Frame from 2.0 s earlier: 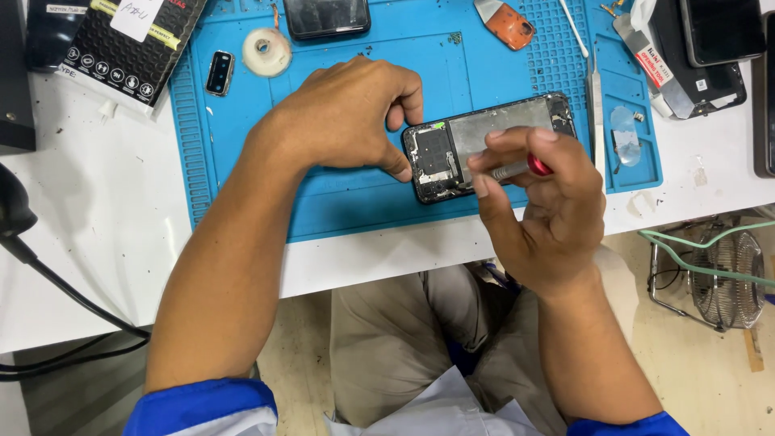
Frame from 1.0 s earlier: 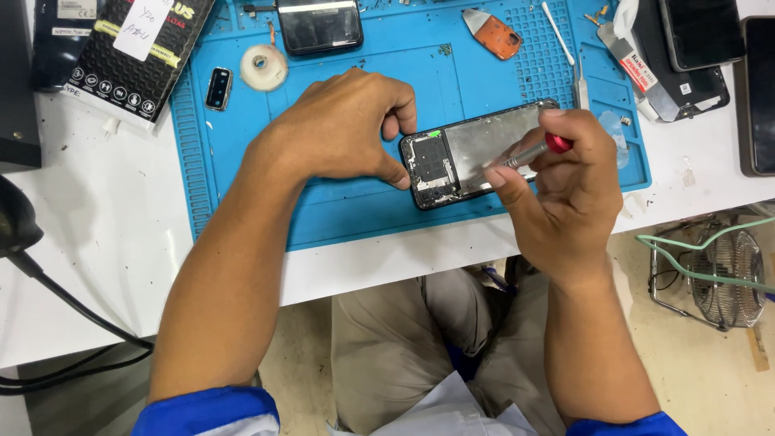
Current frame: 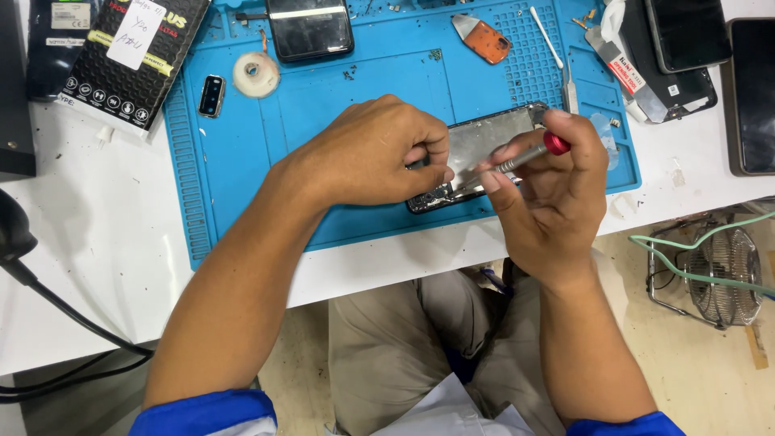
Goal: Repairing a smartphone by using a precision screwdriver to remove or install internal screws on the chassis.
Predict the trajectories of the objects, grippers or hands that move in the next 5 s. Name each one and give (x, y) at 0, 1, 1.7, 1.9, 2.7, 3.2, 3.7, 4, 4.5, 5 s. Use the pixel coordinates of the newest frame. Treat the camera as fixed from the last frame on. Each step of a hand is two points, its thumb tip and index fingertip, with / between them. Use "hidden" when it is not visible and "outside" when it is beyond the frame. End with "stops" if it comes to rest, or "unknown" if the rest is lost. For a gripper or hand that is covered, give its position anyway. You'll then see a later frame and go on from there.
silver precision screwdriver with red cap: (513, 162) (512, 150) (517, 144) (531, 143) (513, 150) (508, 163) (511, 168) (511, 168) (513, 168) (488, 183)
left hand: (443, 174)/(427, 184) (424, 191)/(437, 193) (455, 202)/(442, 205) (441, 172)/(430, 191) (355, 73)/(354, 62) (380, 80)/(366, 86) (383, 84)/(369, 90) stops
right hand: (490, 174)/(551, 123) (503, 157)/(565, 92) (505, 148)/(568, 93) (521, 143)/(604, 93) (501, 158)/(582, 105) (502, 165)/(575, 110) (495, 175)/(562, 125) (496, 175)/(563, 126) (498, 174)/(564, 126) (476, 188)/(509, 158)

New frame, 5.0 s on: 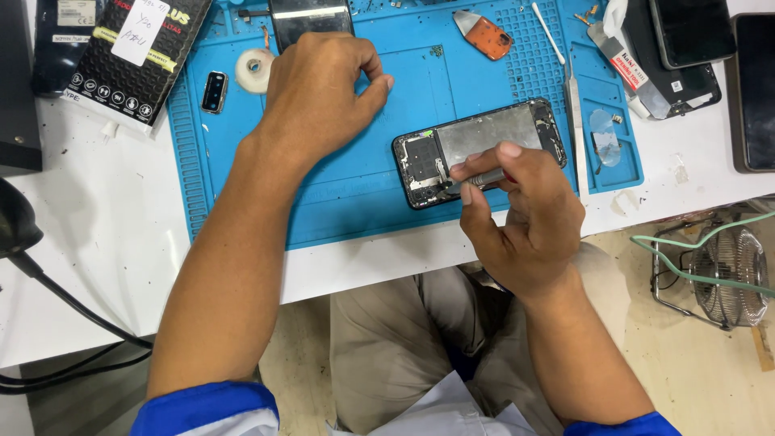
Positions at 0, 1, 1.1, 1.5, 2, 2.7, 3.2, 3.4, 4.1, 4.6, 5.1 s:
silver precision screwdriver with red cap: (487, 178) (490, 174) (494, 168) (489, 171) (496, 168) (525, 156) (533, 151) (520, 154) (485, 168) (465, 185) (456, 186)
left hand: (386, 80)/(369, 87) (386, 80)/(371, 85) (386, 80)/(371, 85) (383, 77)/(369, 82) (384, 76)/(369, 82) (431, 183)/(442, 182) (395, 92)/(397, 104) (389, 62)/(392, 65) (405, 75)/(400, 74) (408, 78)/(402, 81) (409, 79)/(402, 85)
right hand: (475, 183)/(508, 153) (467, 188)/(512, 145) (478, 181)/(521, 137) (472, 191)/(516, 140) (478, 188)/(532, 131) (503, 170)/(602, 114) (513, 160)/(613, 112) (501, 164)/(596, 111) (465, 183)/(534, 123) (447, 197)/(497, 152) (439, 201)/(471, 157)

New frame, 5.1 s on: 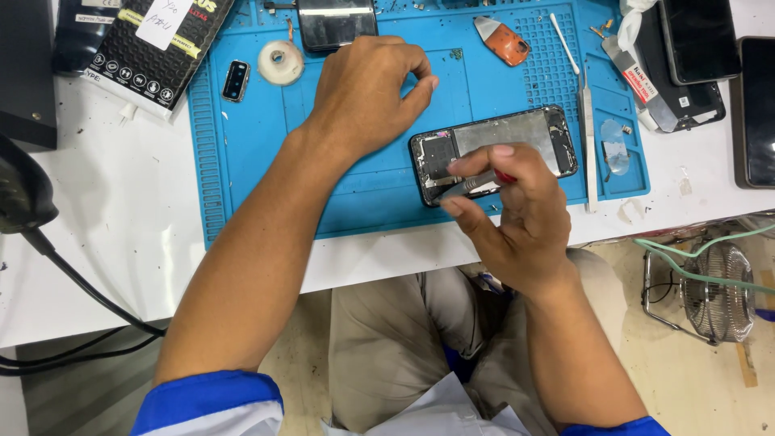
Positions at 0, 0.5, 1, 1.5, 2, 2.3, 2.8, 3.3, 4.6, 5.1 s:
silver precision screwdriver with red cap: (477, 183) (472, 175) (473, 172) (478, 173) (485, 169) (481, 174) (482, 176) (486, 171) (504, 183) (486, 223)
right hand: (457, 198)/(496, 155) (464, 185)/(485, 145) (450, 193)/(489, 140) (462, 193)/(495, 141) (473, 183)/(509, 132) (477, 190)/(508, 136) (468, 190)/(506, 145) (463, 197)/(514, 134) (482, 195)/(539, 164) (483, 229)/(489, 225)

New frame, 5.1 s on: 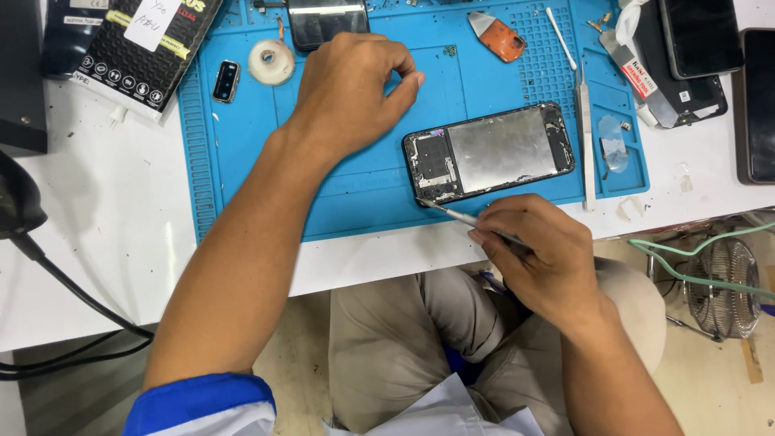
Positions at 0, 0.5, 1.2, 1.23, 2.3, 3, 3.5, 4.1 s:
silver precision screwdriver with red cap: (480, 224) (483, 219) (490, 224) (492, 223) (519, 171) (511, 167) (513, 171) (508, 176)
left hand: (414, 76)/(404, 84) (416, 77)/(404, 84) (415, 76)/(404, 85) (415, 77)/(403, 85) (408, 196)/(405, 200) (412, 198)/(408, 207) (415, 196)/(403, 204) (418, 206)/(412, 199)
right hand: (477, 230)/(483, 226) (485, 227)/(487, 227) (492, 232)/(488, 234) (491, 232)/(491, 233) (530, 185)/(539, 180) (520, 183)/(530, 176) stops

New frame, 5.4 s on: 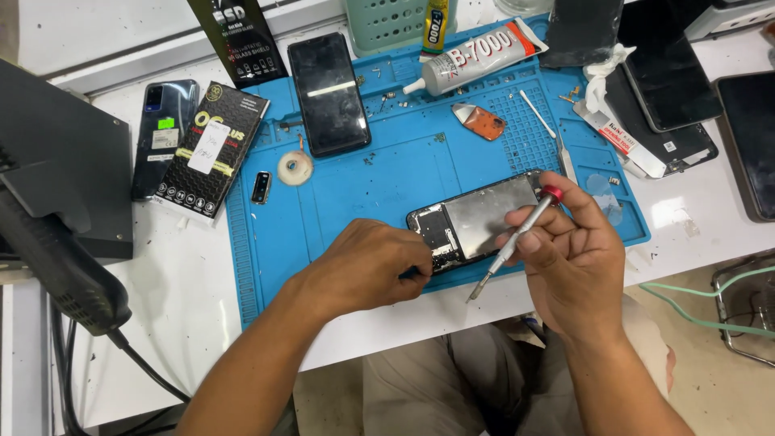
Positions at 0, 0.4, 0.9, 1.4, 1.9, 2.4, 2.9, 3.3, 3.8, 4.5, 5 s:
silver precision screwdriver with red cap: (515, 242) (502, 256) (488, 255) (467, 272) (466, 263) (467, 259) (480, 259) (493, 252) (487, 284) (490, 292) (485, 281)
left hand: (412, 276)/(418, 284) (422, 278)/(407, 275) (424, 280)/(408, 273) (425, 279)/(407, 270) (423, 280)/(407, 273) (423, 280)/(408, 270) (425, 280)/(408, 270) (423, 281)/(406, 270) (424, 273)/(398, 268) (422, 277)/(420, 265) (431, 267)/(446, 265)
right hand: (524, 238)/(545, 180) (498, 269)/(544, 226) (489, 268)/(525, 230) (469, 280)/(491, 254) (451, 277)/(475, 249) (456, 278)/(487, 236) (473, 269)/(511, 235) (480, 258)/(531, 235) (479, 293)/(490, 286) (486, 294)/(475, 286) (498, 288)/(491, 278)

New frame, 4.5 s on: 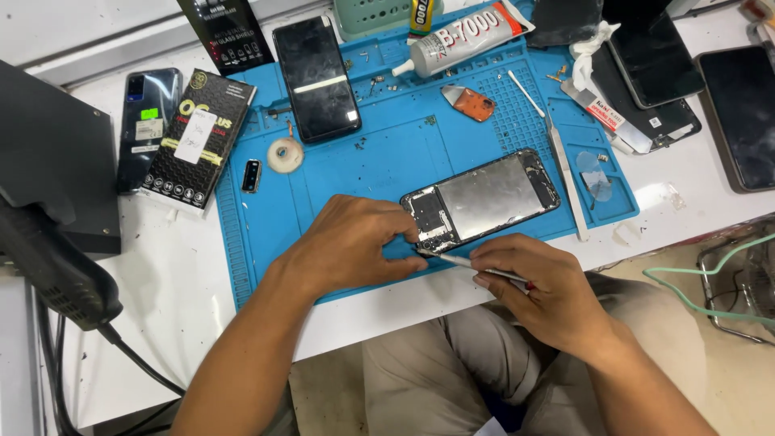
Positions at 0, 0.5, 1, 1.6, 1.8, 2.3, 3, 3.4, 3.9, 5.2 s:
silver precision screwdriver with red cap: (483, 269) (478, 258) (480, 267) (478, 268) (479, 268) (488, 265) (525, 242) (511, 224) (505, 222) (466, 199)
left hand: (415, 258)/(413, 246) (424, 247)/(439, 245) (404, 209)/(415, 209) (405, 222)/(418, 221) (406, 245)/(421, 247) (429, 246)/(435, 250) (359, 151)/(364, 137) (406, 187)/(403, 178) (402, 200)/(398, 203) (406, 203)/(397, 208)
right hand: (479, 272)/(468, 264) (490, 264)/(483, 255) (481, 279)/(481, 268) (479, 277)/(476, 270) (479, 277)/(479, 271) (485, 274)/(488, 263) (540, 250)/(535, 244) (520, 224)/(530, 211) (517, 219)/(521, 205) (465, 209)/(451, 168)

